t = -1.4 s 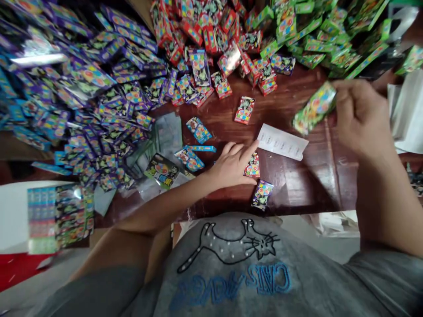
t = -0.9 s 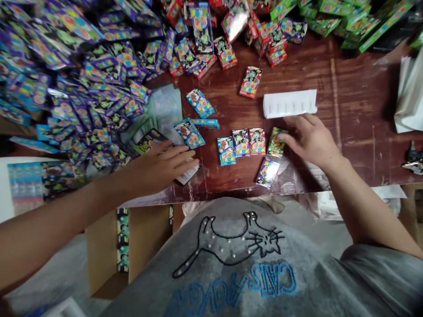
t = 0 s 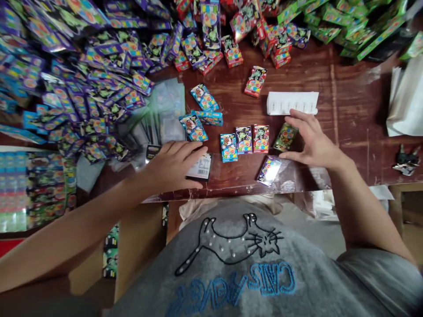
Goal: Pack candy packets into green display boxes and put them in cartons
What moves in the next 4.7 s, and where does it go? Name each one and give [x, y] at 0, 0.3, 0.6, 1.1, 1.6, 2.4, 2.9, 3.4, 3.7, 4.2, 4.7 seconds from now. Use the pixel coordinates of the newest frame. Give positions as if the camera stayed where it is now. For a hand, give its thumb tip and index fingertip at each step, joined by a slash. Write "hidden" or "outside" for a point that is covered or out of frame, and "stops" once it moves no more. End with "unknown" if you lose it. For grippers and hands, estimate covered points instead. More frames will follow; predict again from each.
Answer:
green and black display pack: [180, 162] [180, 163] [182, 171] [186, 175] [182, 173] [194, 172] [197, 169] [200, 170] [202, 170] [210, 169] [241, 166]
green candy packet: [286, 137] [288, 142] [280, 135] [273, 136] [273, 136] [257, 150] [249, 158] [247, 156] [238, 153] [237, 158] hidden
blue candy packet: [229, 147] [229, 147] [229, 147] [225, 146] [225, 163] hidden hidden hidden hidden hidden hidden
purple candy packet: [244, 140] [244, 140] [244, 140] [240, 149] [238, 155] [235, 163] hidden hidden hidden hidden hidden
red candy packet: [261, 138] [261, 138] [261, 138] hidden hidden hidden [236, 159] [235, 159] hidden hidden hidden
left hand: [204, 182]/[209, 151] [195, 180]/[206, 154] [200, 184]/[201, 154] [205, 182]/[196, 152] [206, 181]/[198, 152] [217, 181]/[211, 152] [220, 181]/[216, 149] [219, 181]/[216, 149] [222, 182]/[216, 149] [225, 179]/[219, 147] [238, 148]/[230, 123]
right hand: [277, 158]/[278, 120] [279, 150]/[287, 128] [267, 139]/[292, 119] [227, 164]/[219, 137] [222, 179]/[214, 157] [232, 178]/[217, 153] [244, 172]/[227, 150] [242, 172]/[224, 153] [244, 174]/[226, 140] [245, 169]/[226, 149] [249, 143]/[246, 132]

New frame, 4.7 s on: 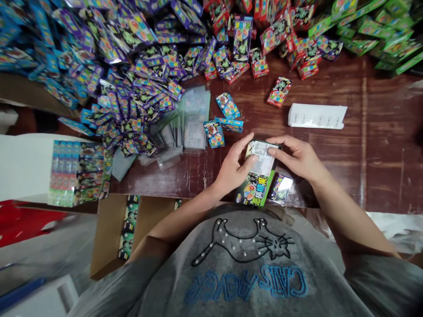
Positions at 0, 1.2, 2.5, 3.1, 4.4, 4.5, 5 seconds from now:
green and black display pack: [258, 174] [263, 176] [272, 175] [271, 170] stops
white label sheet: [317, 116] [317, 116] [317, 116] [315, 123] [333, 117] [335, 128] [331, 128]
left hand: [256, 156]/[251, 131] [265, 144]/[264, 146] [277, 152]/[275, 152] [297, 131]/[311, 107] [323, 108]/[321, 104] [322, 125]/[326, 119] [318, 134]/[325, 123]
right hand: [268, 153]/[266, 142] [279, 147]/[279, 149] [297, 160]/[293, 155] [323, 121]/[326, 110] [343, 110]/[337, 120] [342, 112]/[337, 120] [342, 112]/[335, 111]

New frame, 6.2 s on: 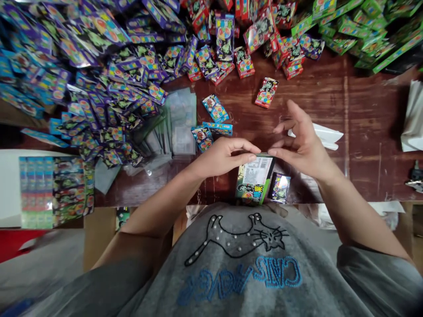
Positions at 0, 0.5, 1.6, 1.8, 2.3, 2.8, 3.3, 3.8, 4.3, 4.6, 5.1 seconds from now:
green and black display pack: [254, 179] [255, 181] [235, 154] [239, 155] [244, 184] [244, 186] [245, 188] stops
left hand: [257, 160]/[260, 154] [253, 163]/[256, 162] [209, 147]/[199, 126] [209, 170]/[200, 151] [238, 177]/[235, 162] [235, 167]/[231, 158] [238, 169]/[238, 169] [245, 181]/[244, 171] [243, 174]/[236, 166] [242, 163]/[236, 165] [245, 168]/[239, 168]
right hand: [269, 156]/[284, 102] [274, 159]/[291, 111] [284, 166]/[321, 125] [282, 157]/[316, 129] [252, 170]/[264, 136] [255, 173]/[274, 141] [251, 171]/[262, 134] [263, 180]/[273, 139] [263, 179]/[279, 143] [261, 179]/[277, 144] [260, 178]/[273, 144]

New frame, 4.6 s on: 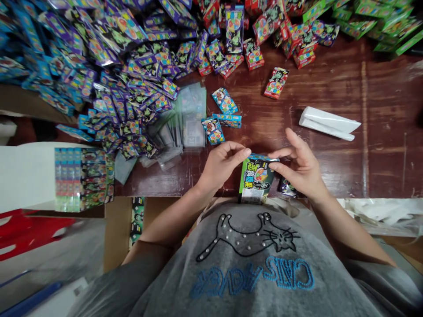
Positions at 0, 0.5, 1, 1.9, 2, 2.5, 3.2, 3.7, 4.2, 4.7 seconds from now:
left hand: [251, 151]/[244, 155] [253, 157]/[248, 157] [256, 162]/[254, 161] [258, 162]/[259, 165] [261, 169]/[261, 168] [256, 165]/[247, 159] [256, 163]/[252, 164] [261, 164]/[260, 163] [257, 159]/[256, 161] [259, 160]/[261, 162]
right hand: [270, 168]/[288, 129] [269, 167]/[283, 130] [270, 168]/[279, 135] [273, 171]/[286, 135] [275, 174]/[290, 136] [274, 169]/[288, 133] [275, 166]/[289, 131] [276, 168]/[284, 134] [272, 168]/[278, 133] [285, 154]/[283, 147]

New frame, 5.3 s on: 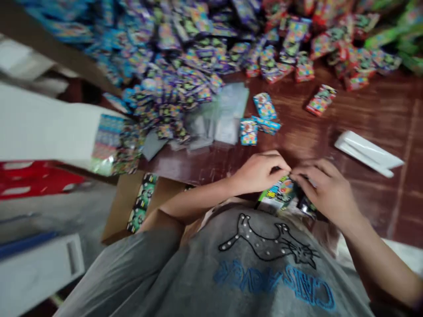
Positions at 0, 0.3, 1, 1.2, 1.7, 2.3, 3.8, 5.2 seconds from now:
green and black display pack: [277, 193] [260, 187] [169, 164] [171, 158] [169, 162] stops
purple candy packet: [307, 206] [307, 206] [307, 206] [309, 197] [292, 153] [296, 151] [296, 151] [298, 160]
blue candy packet: [249, 132] [249, 132] [249, 132] [249, 132] [249, 132] [249, 132] [249, 132] [274, 167]
red candy packet: [321, 100] [321, 100] [321, 100] [321, 100] [321, 100] [321, 100] [321, 100] [319, 168]
green and black display pack: hidden hidden hidden hidden hidden [227, 166] [237, 164] [241, 151]
left hand: [286, 170]/[287, 175] [264, 184]/[263, 167] [169, 163]/[163, 148] [181, 160]/[171, 140] [228, 130]/[225, 111] [232, 186]/[230, 171] [232, 164]/[224, 150] [283, 181]/[295, 160]
right hand: [295, 177]/[291, 175] [277, 166]/[260, 156] [285, 132]/[292, 108] [308, 199]/[316, 163] [288, 164]/[295, 133] [239, 155]/[234, 132] [252, 161]/[255, 146] [319, 174]/[313, 145]

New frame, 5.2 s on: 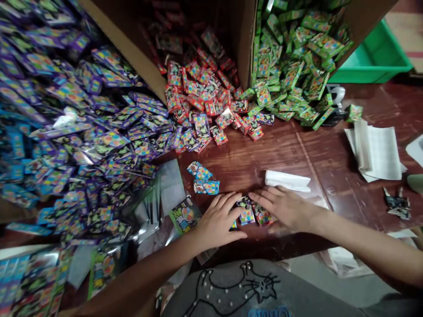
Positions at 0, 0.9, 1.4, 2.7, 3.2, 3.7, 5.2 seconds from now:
purple candy packet: [246, 210] [244, 212] [243, 220] [242, 226] hidden hidden hidden
red candy packet: [263, 213] [259, 213] hidden [258, 225] [258, 223] [251, 220] hidden
green candy packet: hidden [276, 208] [275, 209] hidden hidden hidden [250, 195]
green and black display pack: [192, 227] [196, 231] [192, 250] [208, 239] [215, 234] [216, 234] [247, 235]
left hand: [244, 236]/[245, 211] [196, 258]/[216, 226] [201, 265]/[212, 235] [225, 249]/[225, 218] [230, 247]/[228, 215] [233, 246]/[231, 215] [243, 222]/[231, 200]
right hand: [267, 217]/[249, 195] [294, 229]/[279, 221] [237, 241]/[221, 210] [250, 239]/[235, 216] [264, 243]/[254, 208] [258, 234]/[244, 213] [261, 219]/[257, 197]

